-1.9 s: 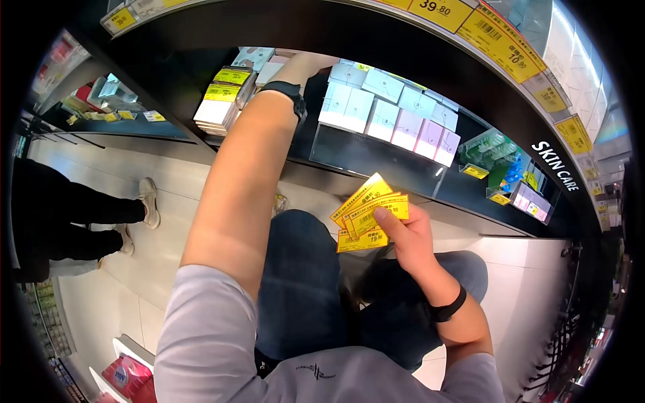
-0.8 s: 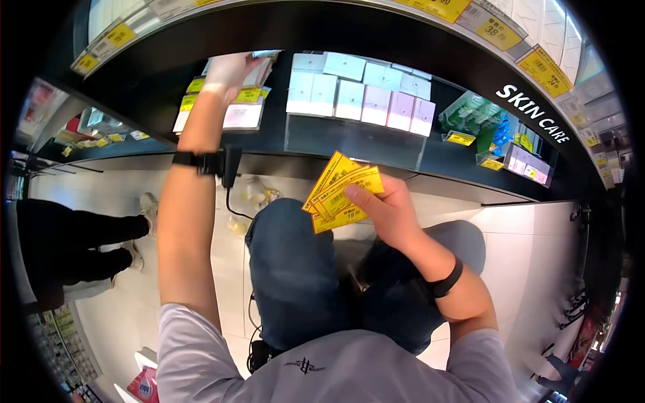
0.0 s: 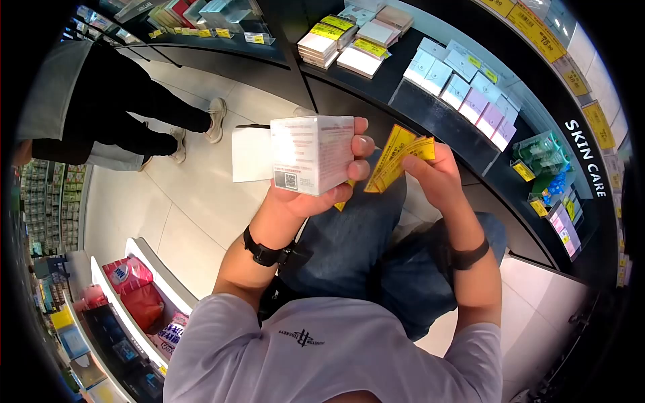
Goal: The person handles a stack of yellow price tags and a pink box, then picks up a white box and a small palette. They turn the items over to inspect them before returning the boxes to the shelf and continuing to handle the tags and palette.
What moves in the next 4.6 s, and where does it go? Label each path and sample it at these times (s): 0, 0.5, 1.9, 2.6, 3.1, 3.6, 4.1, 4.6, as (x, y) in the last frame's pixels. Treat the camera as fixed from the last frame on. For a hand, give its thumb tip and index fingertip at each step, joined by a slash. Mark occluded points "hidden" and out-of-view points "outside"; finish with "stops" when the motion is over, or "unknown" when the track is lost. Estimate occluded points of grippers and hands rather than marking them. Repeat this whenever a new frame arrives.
stack of yellow price tags: (397, 158) (378, 175) (322, 205) (362, 175) (404, 157) (421, 148) stops
pale pink box with white flap: (308, 154) (273, 148) (297, 183) (270, 181) (259, 155) (335, 92) (308, 89) (299, 56)
left hand: (294, 116)/(361, 115) (271, 127)/(290, 109) (285, 174)/(315, 166) (272, 162)/(290, 154) (274, 129)/(278, 114) (321, 105)/(360, 78) (316, 97)/(360, 70) (331, 69)/(340, 41)
right hand: (399, 159)/(389, 151) (384, 176)/(382, 163) (325, 197)/(330, 194) (369, 175)/(367, 172) (410, 160)/(402, 155) (428, 153)/(419, 147) stops

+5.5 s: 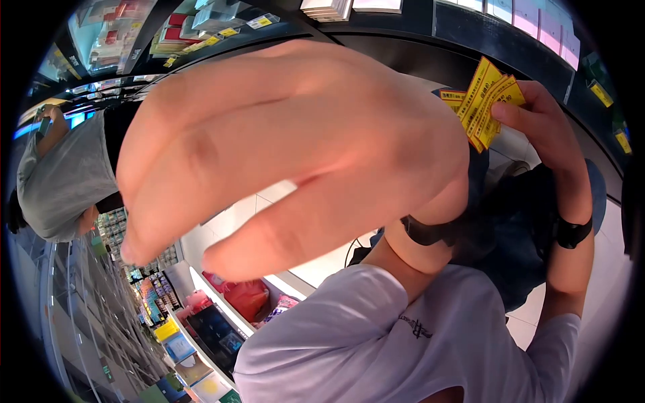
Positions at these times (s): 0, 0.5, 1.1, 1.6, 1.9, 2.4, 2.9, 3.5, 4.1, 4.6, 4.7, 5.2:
stack of yellow price tags: (484, 103) (481, 103) (481, 100) (490, 111) (491, 112) (490, 117) (488, 119) (484, 119) (450, 27) (301, 101) (277, 126) (246, 192)
left hand: (187, 162)/(164, 179) (212, 135)/(171, 158) outside outside unknown
right hand: (500, 104)/(487, 95) (499, 105)/(487, 100) (501, 105)/(487, 99) (509, 113)/(500, 109) (510, 118)/(503, 113) (510, 125)/(498, 113) (507, 124)/(496, 111) (504, 126)/(494, 113) (460, 37)/(446, 34) (313, 106)/(307, 92) (293, 128)/(280, 113) (259, 197)/(254, 170)

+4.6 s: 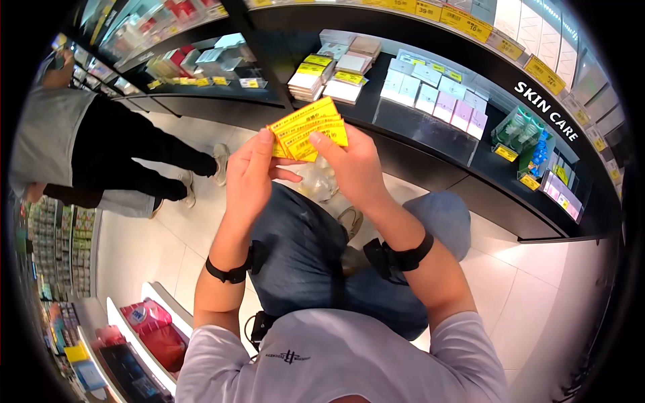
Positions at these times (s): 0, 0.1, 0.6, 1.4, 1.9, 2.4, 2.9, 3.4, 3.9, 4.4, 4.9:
stack of yellow price tags: (307, 130) (296, 136) (266, 165) (244, 134) (251, 114) (263, 103) (269, 106) (286, 100) (277, 111) stops
small flat pinkish-white palette: (353, 63) (353, 63) (353, 63) (353, 63) (353, 63) (353, 63) (353, 63) (349, 61) (311, 77) stops
left hand: (263, 128)/(291, 128) (244, 137)/(276, 133) (221, 170)/(246, 147) (240, 126)/(247, 125) (255, 107)/(262, 107) (265, 101)/(274, 95) (270, 104)/(283, 92) (284, 98)/(301, 84) (274, 104)/(290, 99) (266, 101)/(281, 97) (268, 101)/(283, 99)
right hand: (315, 133)/(308, 129) (308, 137)/(296, 132) (274, 170)/(271, 158) (253, 153)/(238, 108) (256, 126)/(247, 100) (270, 113)/(253, 94) (293, 92)/(287, 72) (344, 70)/(351, 50) (310, 65)/(297, 72) (318, 63)/(300, 69) (314, 70)/(303, 68)

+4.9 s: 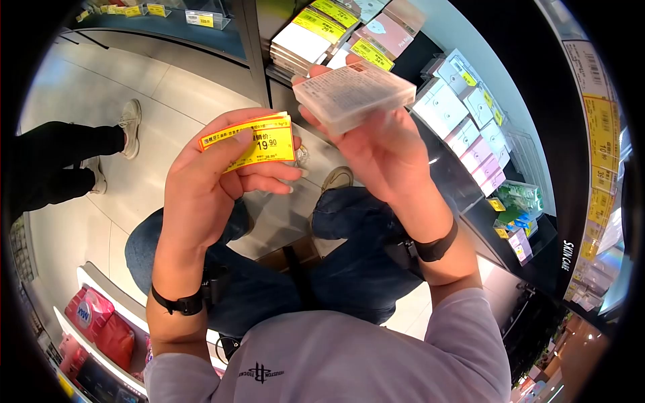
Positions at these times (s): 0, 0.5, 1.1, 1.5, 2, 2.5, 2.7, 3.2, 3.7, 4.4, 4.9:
stack of yellow price tags: (249, 141) hidden hidden hidden (233, 148) (237, 148) (240, 149) (247, 147) (280, 150) stops
small flat pinkish-white palette: (354, 95) (358, 98) (353, 122) (360, 122) (369, 136) (371, 133) (371, 133) (387, 105) (381, 143) (367, 128) (366, 132)
right hand: (391, 97)/(346, 55) (400, 80)/(310, 65) (365, 101)/(317, 119) (358, 141)/(337, 101) (375, 130)/(371, 111) (373, 142)/(373, 112) (370, 144)/(373, 112) (391, 106)/(383, 101) (388, 135)/(399, 137) (384, 121)/(398, 109) (369, 124)/(375, 105)

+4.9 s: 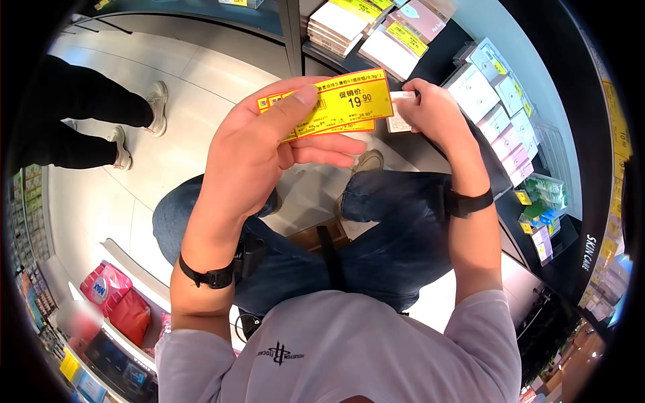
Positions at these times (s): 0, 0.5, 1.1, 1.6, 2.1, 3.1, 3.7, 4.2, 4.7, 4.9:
stack of yellow price tags: (329, 105) (332, 107) (347, 103) (371, 91) (366, 78) (363, 68) (364, 89) (357, 78) (359, 95) (356, 86)
small flat pinkish-white palette: (401, 111) (407, 101) hidden hidden hidden (416, 98) stops
left hand: (307, 82)/(339, 85) (308, 80)/(344, 85) (333, 83)/(353, 91) (299, 79)/(331, 83) (295, 74)/(313, 68) (284, 68)/(288, 55) (312, 80)/(320, 71) (294, 72)/(302, 56) (318, 85)/(316, 75) (307, 76)/(301, 77)
right hand: (405, 104)/(410, 86) (401, 123)/(427, 99) (373, 92)/(368, 84) (398, 81)/(388, 80) (425, 70)/(415, 72) (423, 69)/(419, 63) (394, 78)/(395, 71) (402, 75)/(400, 67) (390, 83)/(382, 74) (410, 69)/(397, 62)

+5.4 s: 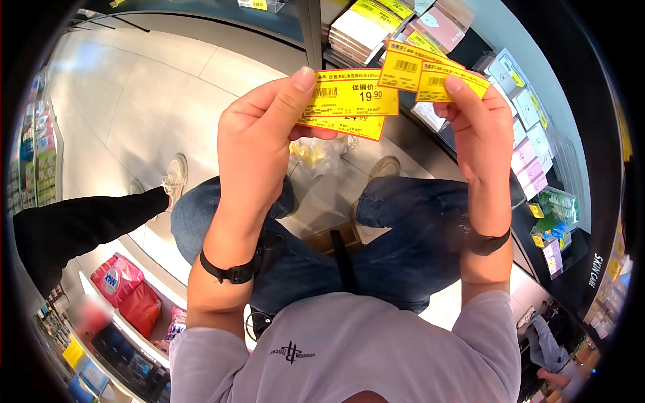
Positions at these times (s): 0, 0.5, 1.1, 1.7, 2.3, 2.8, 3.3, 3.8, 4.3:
stack of yellow price tags: (378, 93) (380, 93) (374, 90) (375, 109) (367, 100) (343, 97) (307, 94) (319, 76) (331, 82)
left hand: (311, 71)/(326, 77) (308, 72)/(318, 77) (318, 75)/(319, 59) (328, 84)/(332, 79) (324, 78)/(323, 78) (335, 70)/(332, 62) (294, 76)/(288, 56) (315, 70)/(318, 51) (348, 79)/(345, 66)
right hand: (448, 78)/(439, 71) (446, 80)/(437, 75) (430, 86)/(420, 79) (403, 95)/(398, 86) (412, 82)/(398, 82) (352, 86)/(372, 59) (314, 132)/(315, 47) (322, 112)/(316, 44) (346, 103)/(350, 39)

